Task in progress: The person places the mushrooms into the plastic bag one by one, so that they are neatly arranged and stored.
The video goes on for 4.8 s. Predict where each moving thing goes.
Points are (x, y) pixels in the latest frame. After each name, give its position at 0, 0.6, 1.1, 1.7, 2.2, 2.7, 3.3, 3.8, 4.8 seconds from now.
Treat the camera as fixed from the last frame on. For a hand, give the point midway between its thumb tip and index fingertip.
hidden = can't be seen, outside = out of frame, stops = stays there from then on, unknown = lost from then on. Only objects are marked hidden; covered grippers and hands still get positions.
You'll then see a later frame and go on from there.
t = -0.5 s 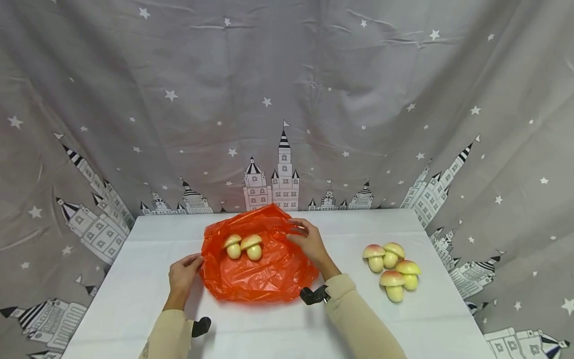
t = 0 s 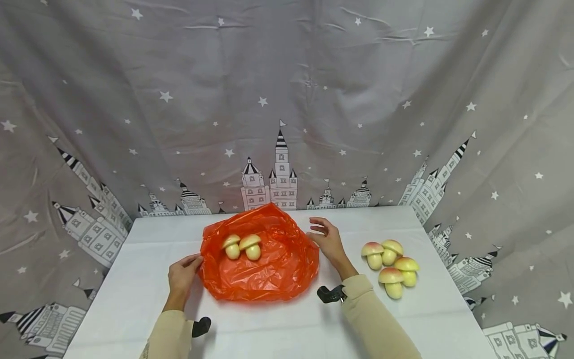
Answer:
yellow toy mushroom: (391, 251) (391, 251) (391, 251) (391, 251) (391, 251) (393, 252) (393, 251) (392, 243) (371, 237)
right hand: (298, 225) (325, 233) (353, 235) (382, 235) (379, 241) (382, 245) (383, 244) (382, 234) (360, 227)

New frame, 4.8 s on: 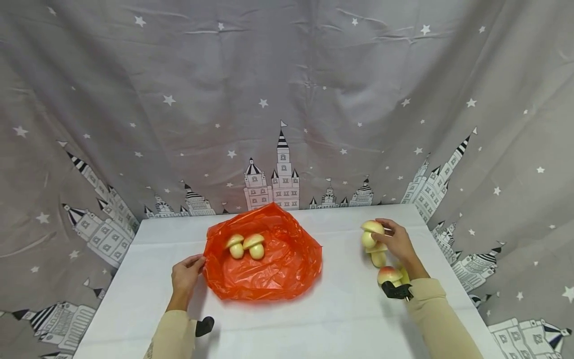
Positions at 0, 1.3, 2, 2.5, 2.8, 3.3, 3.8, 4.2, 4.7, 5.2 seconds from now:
yellow toy mushroom: (371, 233) (328, 240) (303, 240) (289, 240) (281, 242) (276, 243) stops
right hand: (362, 225) (319, 233) (294, 234) (279, 235) (272, 234) (265, 235) stops

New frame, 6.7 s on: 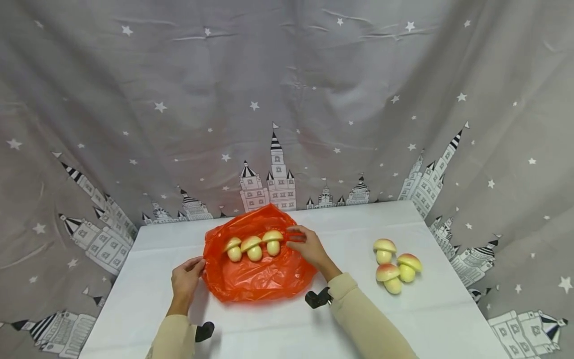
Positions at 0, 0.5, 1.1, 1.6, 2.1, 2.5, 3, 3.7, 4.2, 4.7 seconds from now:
right hand: (276, 236) (299, 237) (332, 237) (356, 240) (381, 241) (400, 250) (400, 256) (399, 259) (399, 261) (404, 257)

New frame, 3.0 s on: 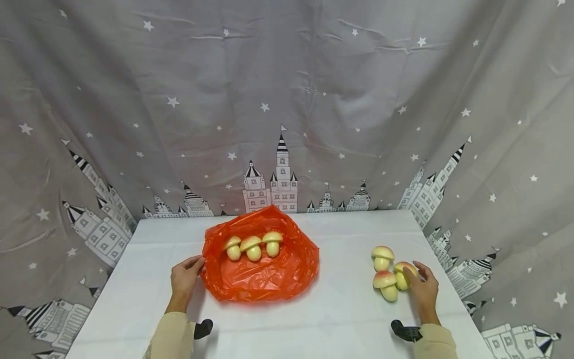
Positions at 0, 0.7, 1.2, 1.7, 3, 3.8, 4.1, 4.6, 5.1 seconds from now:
yellow toy mushroom with a red-tinged cap: (404, 274) (406, 277) (406, 277) (410, 272) (354, 248) (313, 250) (303, 251) (291, 253) (276, 253)
right hand: (399, 263) (397, 267) (397, 268) (402, 264) (345, 241) (304, 241) (293, 244) (281, 245) (267, 244)

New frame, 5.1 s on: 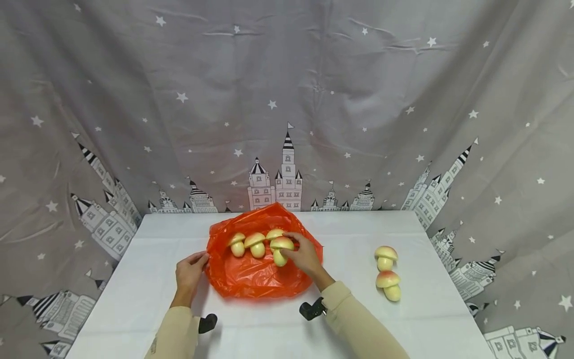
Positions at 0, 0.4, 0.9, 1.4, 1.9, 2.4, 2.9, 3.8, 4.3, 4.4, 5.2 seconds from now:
yellow toy mushroom with a red-tinged cap: (281, 250) (270, 253) (260, 259) (254, 262) (246, 267) (240, 270) (237, 270) stops
right hand: (271, 241) (259, 245) (250, 250) (242, 254) (235, 259) (229, 263) (227, 264) (258, 252) (290, 245) (297, 244) (344, 248)

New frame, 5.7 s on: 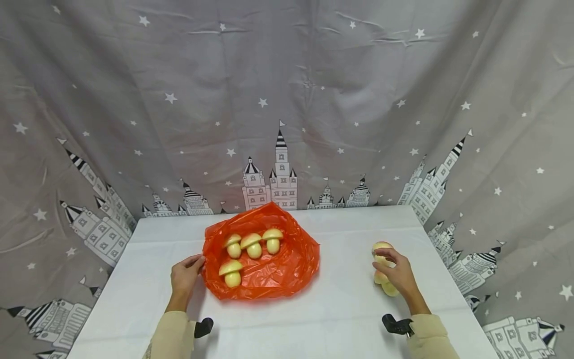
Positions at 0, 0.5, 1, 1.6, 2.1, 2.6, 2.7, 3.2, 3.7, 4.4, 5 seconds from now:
yellow toy mushroom with a reddish cap: (387, 281) (386, 279) (385, 281) (385, 282) (377, 280) (367, 275) (364, 274) (344, 266) (327, 260) (308, 256) (294, 256)
right hand: (363, 256) (365, 272) (366, 274) (372, 274) (365, 273) (355, 268) (353, 267) (332, 259) (316, 253) (297, 248) (282, 249)

